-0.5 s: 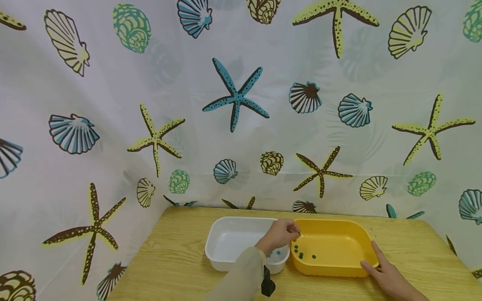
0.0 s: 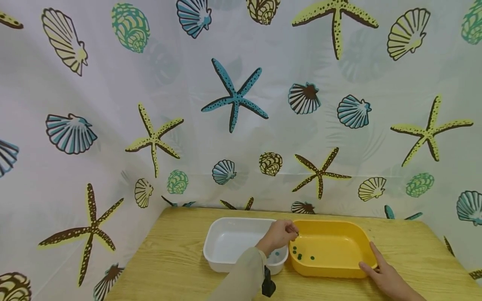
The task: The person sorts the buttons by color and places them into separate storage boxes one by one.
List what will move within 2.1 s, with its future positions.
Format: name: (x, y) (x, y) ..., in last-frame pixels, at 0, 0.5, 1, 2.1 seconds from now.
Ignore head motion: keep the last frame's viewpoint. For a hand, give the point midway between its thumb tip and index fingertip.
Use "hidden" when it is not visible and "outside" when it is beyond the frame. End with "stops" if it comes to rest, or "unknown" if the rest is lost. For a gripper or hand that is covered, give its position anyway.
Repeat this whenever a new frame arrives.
small dark green button: (296, 233) (296, 233) (295, 232) (295, 243)
left hand: (280, 226) (280, 224) (280, 223) (272, 234)

